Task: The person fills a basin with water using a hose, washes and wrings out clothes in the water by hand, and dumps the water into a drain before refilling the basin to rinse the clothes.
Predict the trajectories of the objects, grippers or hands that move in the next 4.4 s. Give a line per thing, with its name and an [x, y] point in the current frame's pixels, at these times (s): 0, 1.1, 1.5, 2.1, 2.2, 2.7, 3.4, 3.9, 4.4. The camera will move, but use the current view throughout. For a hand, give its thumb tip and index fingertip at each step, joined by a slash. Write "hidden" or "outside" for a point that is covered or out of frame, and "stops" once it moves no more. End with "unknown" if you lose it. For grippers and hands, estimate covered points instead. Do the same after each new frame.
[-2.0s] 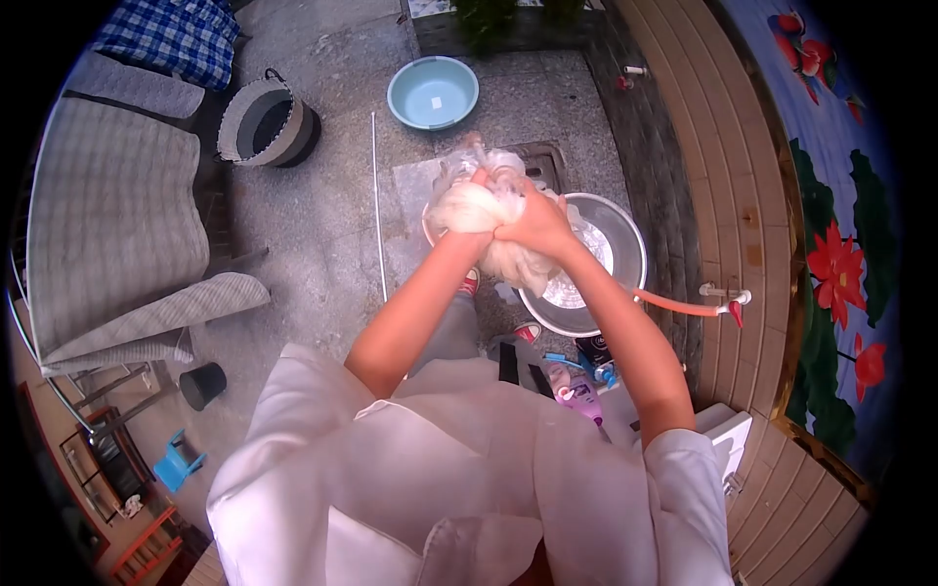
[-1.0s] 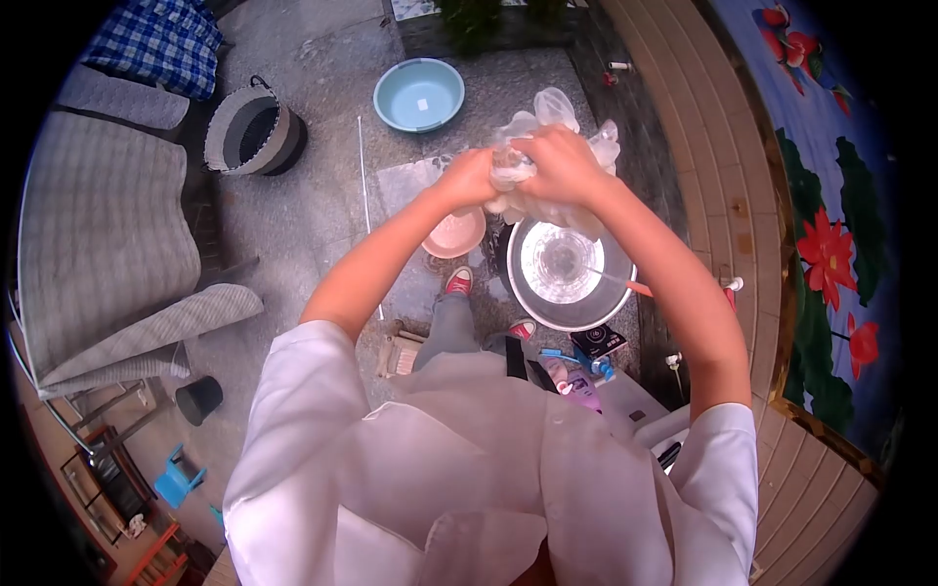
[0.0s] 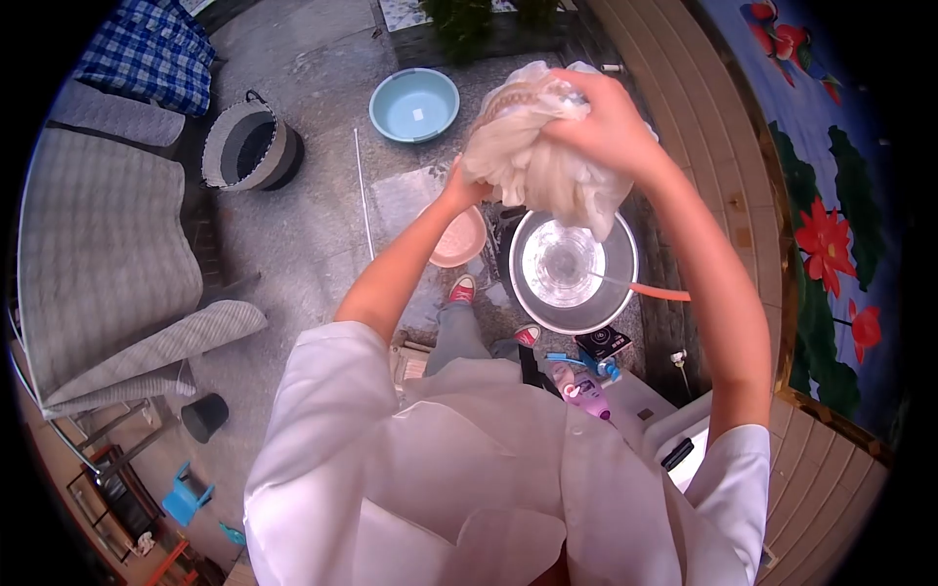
cream sheer garment: [542, 146] [572, 132] [593, 147] [564, 124] [545, 115] [481, 108] [510, 116] [586, 162] [614, 188]
left hand: [498, 182]/[497, 150] [491, 171]/[474, 128] [470, 166]/[466, 144] [496, 159]/[500, 146] [490, 146]/[504, 149] [488, 100]/[507, 90] [498, 128]/[492, 99] [506, 160]/[511, 139] [559, 178]/[565, 165]
right hand: [552, 129]/[545, 82] [611, 100]/[608, 74] [652, 134]/[645, 110] [630, 87]/[623, 76] [611, 82]/[603, 71] [524, 92]/[521, 85] [567, 89]/[562, 91] [662, 189]/[664, 166] [688, 222]/[696, 205]

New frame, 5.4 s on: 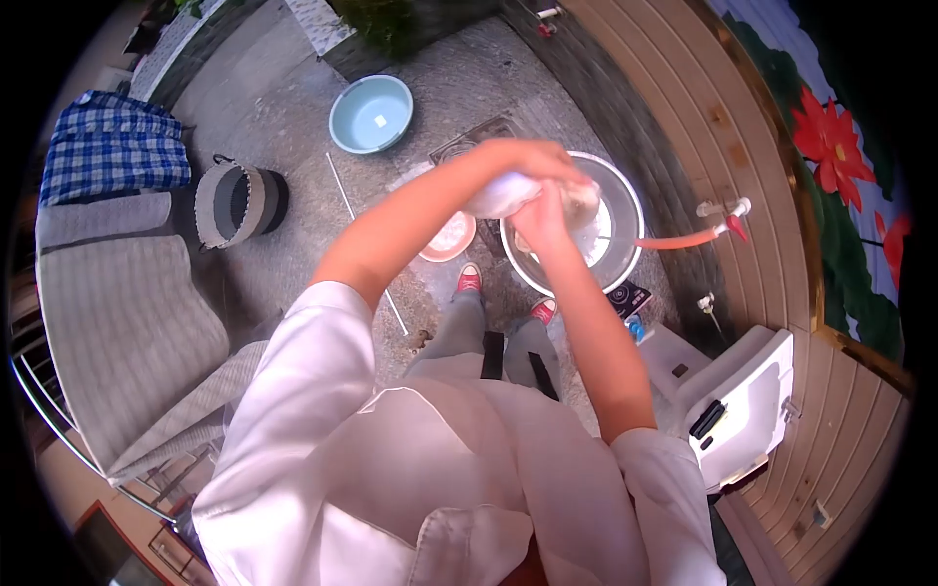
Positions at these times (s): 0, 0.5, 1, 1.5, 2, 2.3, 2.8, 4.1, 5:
cream sheer garment: [535, 198] [473, 187] [469, 199] [461, 173] [432, 183] [443, 173] [477, 174] [478, 191] [566, 215]
left hand: [585, 189]/[571, 165] [446, 199]/[449, 164] [411, 178]/[418, 166] [367, 172]/[375, 171] [344, 153]/[366, 145] [336, 108]/[368, 101] [408, 69]/[410, 80] [415, 107]/[418, 126] [456, 224]/[453, 219]
right hand: [527, 172]/[511, 168] [485, 158]/[464, 151] [432, 198]/[452, 156] [425, 147]/[402, 125] [378, 196]/[388, 151] [378, 161]/[381, 153] [396, 113]/[412, 109] [419, 152]/[433, 145] [606, 253]/[613, 219]

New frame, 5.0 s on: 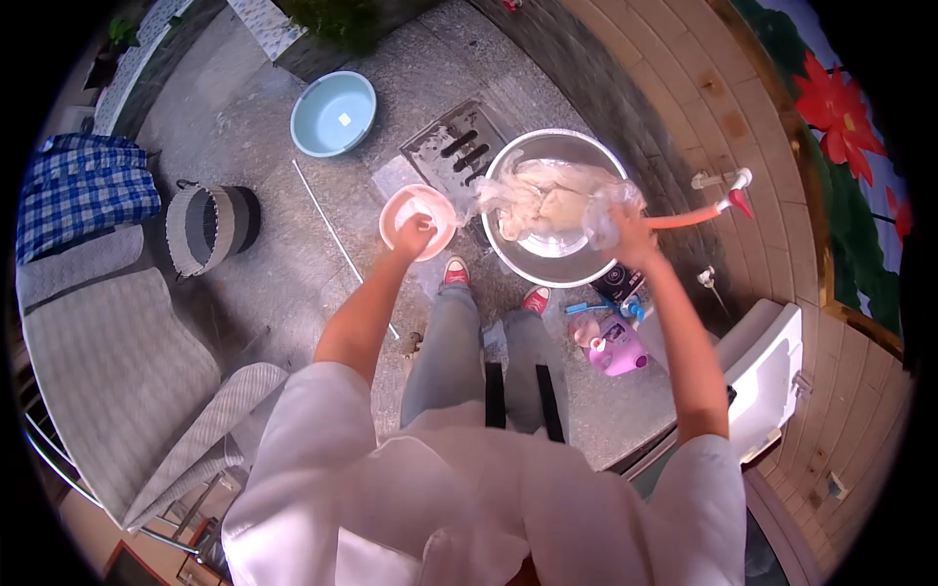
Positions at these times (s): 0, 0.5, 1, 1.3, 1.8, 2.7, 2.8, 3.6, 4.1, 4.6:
cream sheer garment: [554, 202] [545, 204] [541, 200] [547, 210] [550, 209] [550, 209] [550, 209] [551, 220] stops
large stainless steel basin: [558, 208] [558, 208] [558, 208] [558, 208] [558, 208] [553, 220] stops
left hand: [435, 225]/[431, 218] [475, 231]/[464, 191] [501, 197]/[501, 189] [571, 186]/[576, 183] [515, 252]/[519, 234] [503, 263]/[505, 258] [507, 277]/[510, 271] [540, 218]/[531, 193] [539, 218]/[539, 203] [539, 240]/[546, 221]
right hand: [604, 245]/[609, 206] [569, 262]/[568, 258] [535, 225]/[533, 215] [550, 200]/[549, 189] [550, 262]/[552, 255] [527, 284]/[529, 277] [534, 293]/[535, 285] [568, 238]/[583, 227] [556, 240]/[562, 230] [557, 222]/[567, 210]

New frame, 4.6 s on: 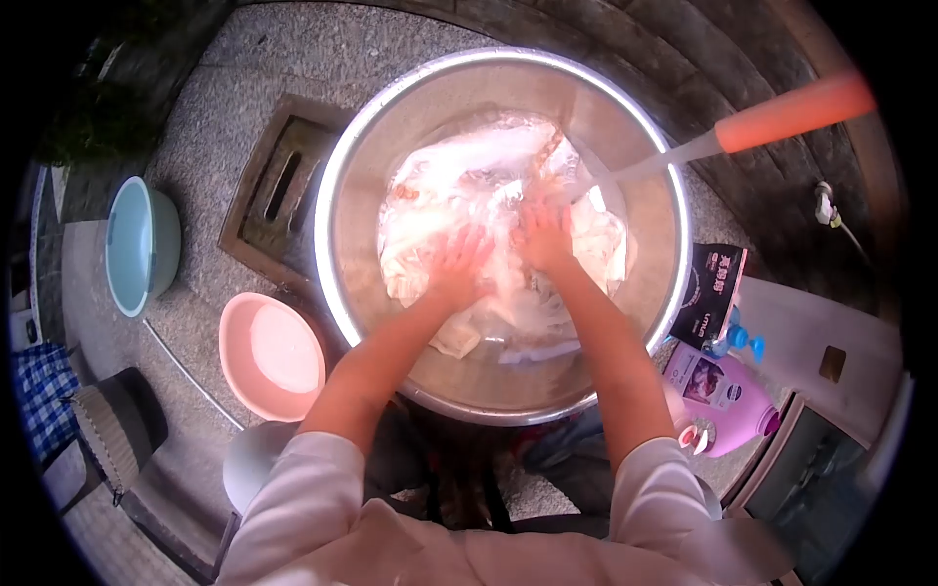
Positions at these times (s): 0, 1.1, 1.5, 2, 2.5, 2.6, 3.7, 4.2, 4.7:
left hand: [495, 289]/[492, 241] [498, 263]/[493, 219] [493, 270]/[492, 233] [476, 334]/[489, 287] [448, 251]/[402, 214] [452, 258]/[407, 220] [474, 243]/[456, 205] [499, 254]/[489, 216] [498, 260]/[485, 228]
right hand: [516, 231]/[524, 197] [510, 265]/[525, 229] [501, 269]/[507, 239] [495, 310]/[494, 281] [546, 264]/[564, 231] [556, 258]/[582, 229] [529, 243]/[548, 209] [506, 251]/[517, 218] [505, 248]/[517, 217]

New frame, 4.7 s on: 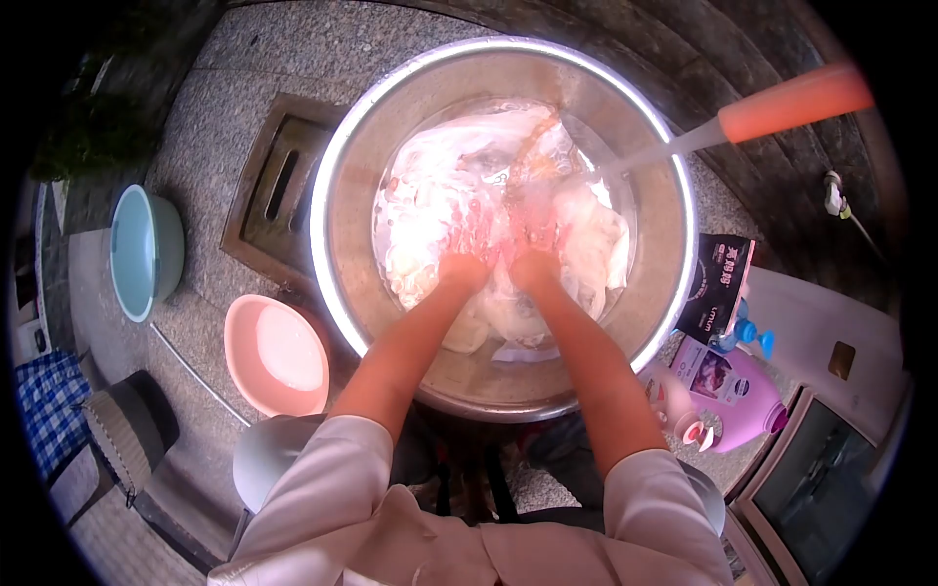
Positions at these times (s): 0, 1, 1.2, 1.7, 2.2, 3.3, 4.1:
left hand: [498, 253]/[485, 221] [498, 286]/[491, 252] [496, 286]/[491, 252] [498, 280]/[491, 244] [496, 281]/[492, 246] [487, 332]/[475, 299] [486, 325]/[477, 286]
right hand: [505, 241]/[517, 209] [503, 281]/[515, 246] [508, 295]/[517, 276] [507, 278]/[515, 248] unknown

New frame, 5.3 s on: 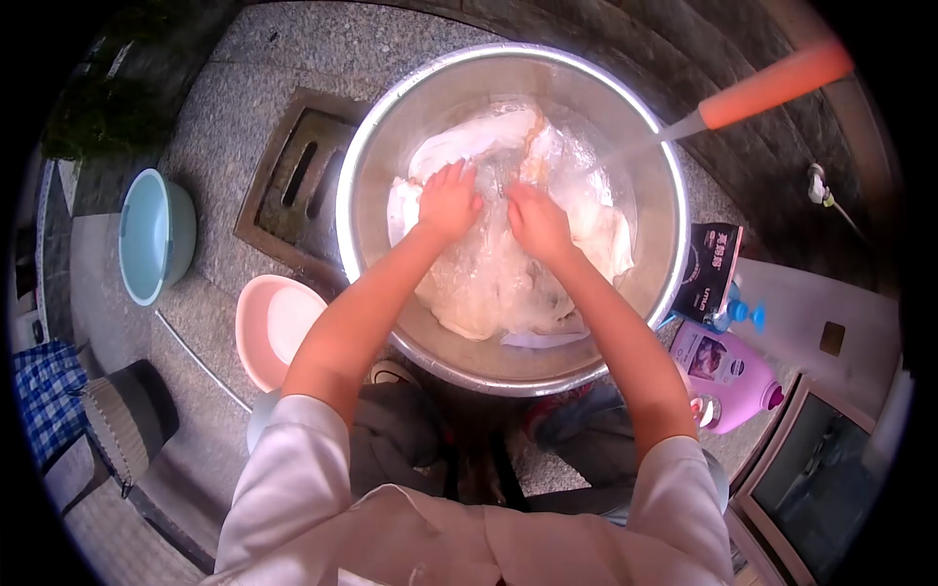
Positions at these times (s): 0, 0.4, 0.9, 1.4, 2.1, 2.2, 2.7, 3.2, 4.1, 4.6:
cream sheer garment: [507, 234] [504, 225] [508, 247] [523, 265] [518, 247] [515, 243] [518, 254] [517, 246] [518, 291] [527, 395]
left hand: [480, 203]/[474, 179] [472, 191]/[458, 156] [471, 260]/[462, 251] [475, 255]/[454, 219] [478, 303]/[475, 256] [480, 298]/[479, 258] [517, 239]/[519, 230] [473, 235]/[483, 203] [443, 261]/[442, 215] [618, 364]/[598, 299]
right hand: [509, 209]/[506, 202] [511, 181]/[533, 155] [501, 261]/[506, 258] [578, 274]/[575, 266] [528, 299]/[539, 250] [532, 289]/[537, 247] [532, 282]/[538, 260] [549, 271]/[562, 230] [618, 301]/[595, 279] [673, 357]/[684, 296]

